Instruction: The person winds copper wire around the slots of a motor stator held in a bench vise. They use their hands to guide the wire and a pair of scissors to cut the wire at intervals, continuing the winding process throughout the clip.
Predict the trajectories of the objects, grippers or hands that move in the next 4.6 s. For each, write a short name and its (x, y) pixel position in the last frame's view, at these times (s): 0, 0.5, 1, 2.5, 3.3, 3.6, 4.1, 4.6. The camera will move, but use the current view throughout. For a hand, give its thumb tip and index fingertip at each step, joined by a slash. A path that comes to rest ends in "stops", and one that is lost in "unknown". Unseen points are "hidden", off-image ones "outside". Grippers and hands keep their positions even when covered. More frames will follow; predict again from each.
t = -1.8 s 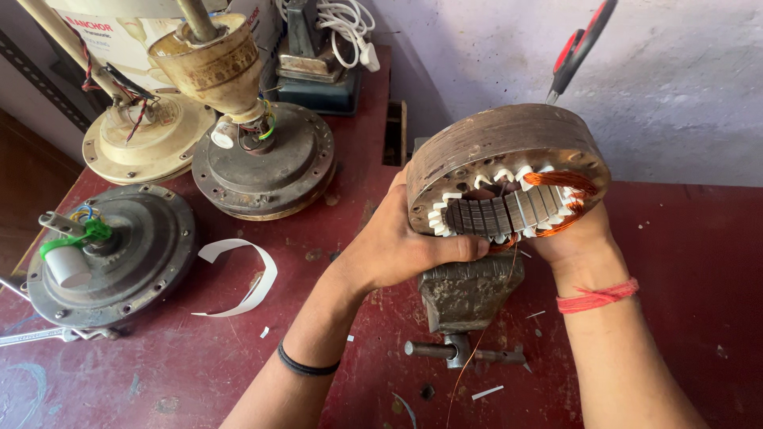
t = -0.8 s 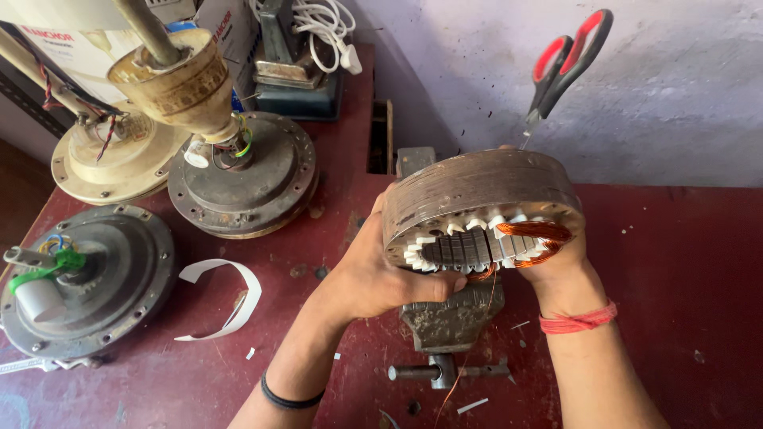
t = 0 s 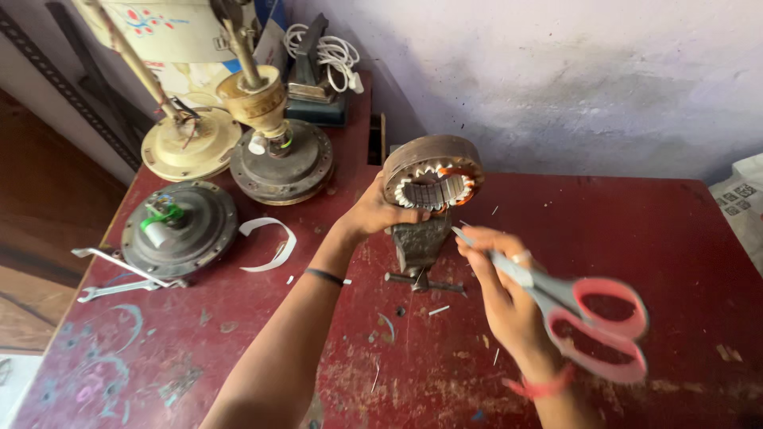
red and black scissors: (548, 290) (510, 242) (542, 246) (517, 325) stops
thin copper wire strand: (439, 296) (439, 296) (439, 296) (439, 296) (439, 296) (439, 296) (442, 295) (451, 285)
left hand: (425, 218)/(425, 164) (430, 231)/(431, 188) (428, 229)/(420, 170) (432, 227)/(423, 171) (433, 229)/(431, 184) (432, 230)/(423, 167) (435, 221)/(429, 176) (434, 221)/(428, 178)
right hand: (476, 259)/(474, 249) (453, 232)/(460, 230) (499, 257)/(497, 263) (498, 253)/(520, 203) (452, 221)/(455, 182) (450, 222)/(456, 184) (457, 221)/(466, 214) (462, 241)/(463, 245)

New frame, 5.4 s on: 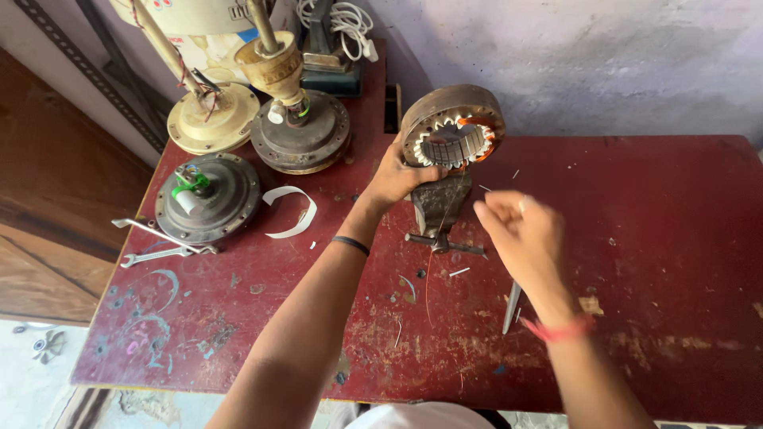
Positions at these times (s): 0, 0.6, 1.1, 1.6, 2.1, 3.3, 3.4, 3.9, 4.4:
thin copper wire strand: (434, 247) (469, 225) (463, 257) (449, 228) (459, 263) (477, 246) (479, 222) (473, 175) (454, 185)
left hand: (443, 173)/(439, 138) (441, 172)/(438, 138) (440, 173)/(436, 138) (439, 171)/(433, 134) (440, 172)/(429, 138) (448, 216)/(456, 201) (450, 222)/(453, 202) (445, 198)/(438, 196) (441, 183)/(431, 183)
right hand: (482, 210)/(489, 199) (474, 197)/(473, 196) (468, 345)/(469, 347) (474, 310)/(493, 288) (454, 188)/(460, 180) (487, 251)/(488, 247) (492, 222)/(493, 218) (485, 162)/(490, 144) (467, 189)/(469, 179)

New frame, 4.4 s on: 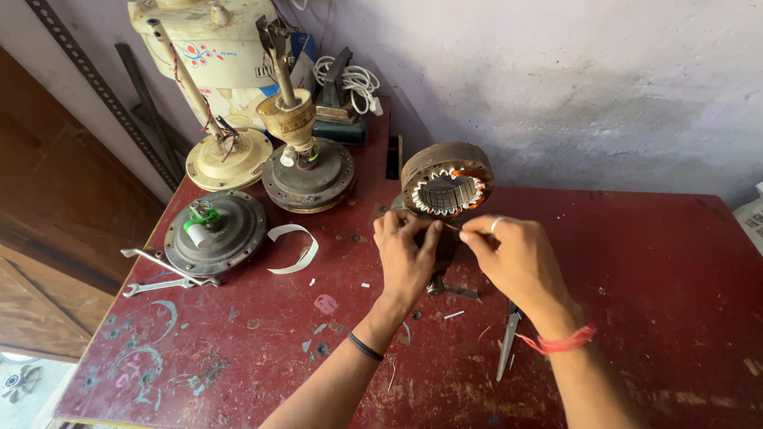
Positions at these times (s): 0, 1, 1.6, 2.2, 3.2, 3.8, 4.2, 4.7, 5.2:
thin copper wire strand: (453, 229) (447, 286) (456, 241) (451, 279) (463, 277) (459, 254) (459, 248) (457, 257) (457, 238)
left hand: (441, 226)/(432, 225) (437, 218)/(436, 176) (438, 214)/(436, 193) (436, 218)/(436, 192) stops
right hand: (465, 234)/(467, 224) (441, 184)/(445, 181) (453, 219)/(461, 214) (456, 194)/(461, 197) (466, 214)/(462, 221) (460, 222)/(477, 174) (450, 217)/(459, 178) (452, 214)/(451, 189) (476, 211)/(484, 210)

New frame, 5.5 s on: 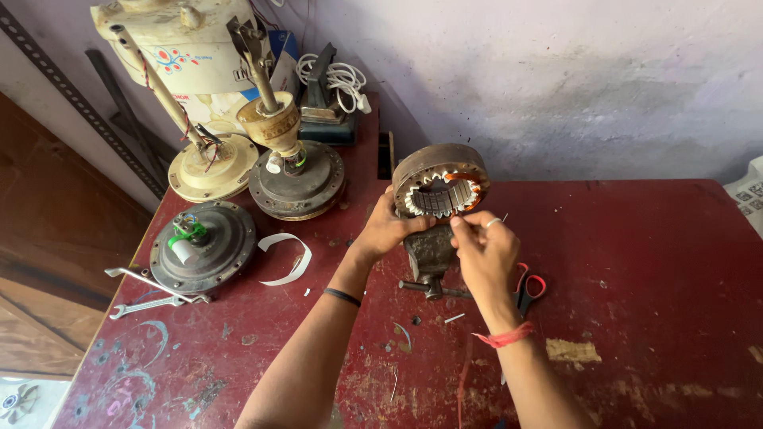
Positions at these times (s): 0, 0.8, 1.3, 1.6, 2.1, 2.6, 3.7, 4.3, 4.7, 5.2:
thin copper wire strand: (460, 268) (460, 256) (470, 261) (470, 259) (460, 259) (466, 250) (456, 237) (444, 244) (450, 243) (454, 244)
left hand: (432, 222)/(424, 189) (432, 223)/(425, 183) (435, 227)/(423, 176) (434, 225)/(423, 177) (434, 227)/(418, 172) (433, 224)/(420, 171) (431, 228)/(424, 173) (433, 231)/(430, 185) (430, 230)/(428, 190) (430, 229)/(426, 190)
right hand: (455, 218)/(458, 224) (456, 230)/(459, 243) (464, 221)/(490, 191) (447, 214)/(444, 177) (455, 223)/(443, 187) (457, 228)/(446, 203) (457, 245)/(455, 254) (461, 223)/(490, 167) (452, 220)/(453, 181) (452, 221)/(449, 186)

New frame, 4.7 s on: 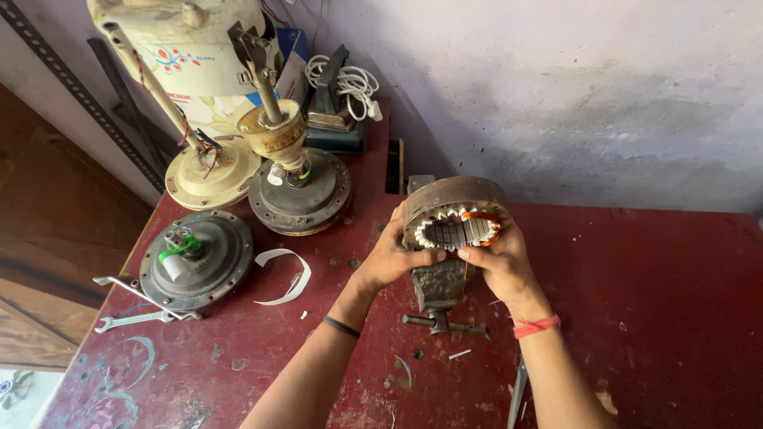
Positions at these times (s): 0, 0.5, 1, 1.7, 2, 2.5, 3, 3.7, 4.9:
thin copper wire strand: (464, 274) (469, 277) (479, 288) (480, 269) (466, 291) (462, 298) (461, 271) (458, 296) (469, 293)
left hand: (442, 259)/(441, 212) (442, 258)/(440, 213) (447, 257)/(441, 209) (442, 251)/(436, 211) (441, 253)/(432, 201) (437, 258)/(431, 213) (434, 259)/(426, 211) (440, 259)/(432, 208) (442, 257)/(437, 215)
right hand: (467, 251)/(470, 205) (467, 253)/(465, 211) (470, 257)/(469, 210) (475, 265)/(479, 265) (464, 341)/(466, 342) (514, 360)/(513, 356) (464, 269)/(464, 262) (497, 295)/(526, 240) (469, 275)/(471, 269)

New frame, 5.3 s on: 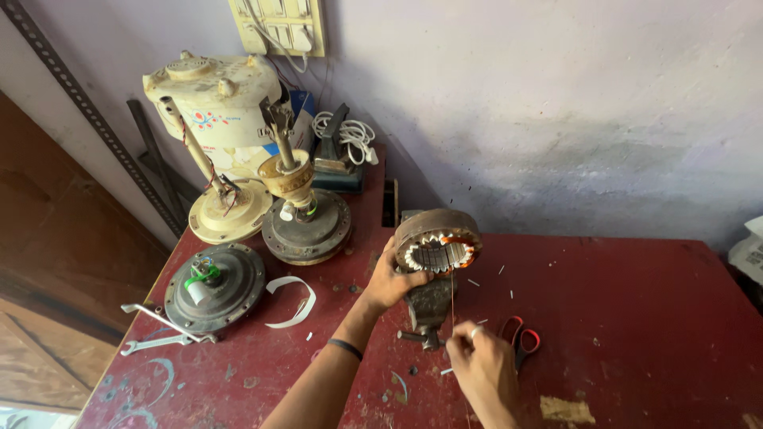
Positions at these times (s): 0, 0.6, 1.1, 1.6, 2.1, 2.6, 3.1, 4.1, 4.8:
thin copper wire strand: (453, 310) (444, 329) (441, 323) (436, 356) (455, 319) (459, 289) (463, 319) (453, 304) (454, 310)
left hand: (430, 277)/(427, 246) (430, 280)/(425, 237) (411, 302)/(418, 289) (427, 326)/(443, 321) (441, 324)/(445, 317) (438, 291)/(432, 270) (398, 280)/(383, 264) (411, 215)/(422, 212) (432, 202)/(448, 227)
right hand: (456, 341)/(457, 339) outside/(469, 426) (428, 336)/(443, 327) (434, 386)/(434, 387) (467, 320)/(463, 316) (461, 268)/(467, 266) (464, 263)/(471, 271) (459, 260)/(462, 270) (458, 258)/(461, 268)

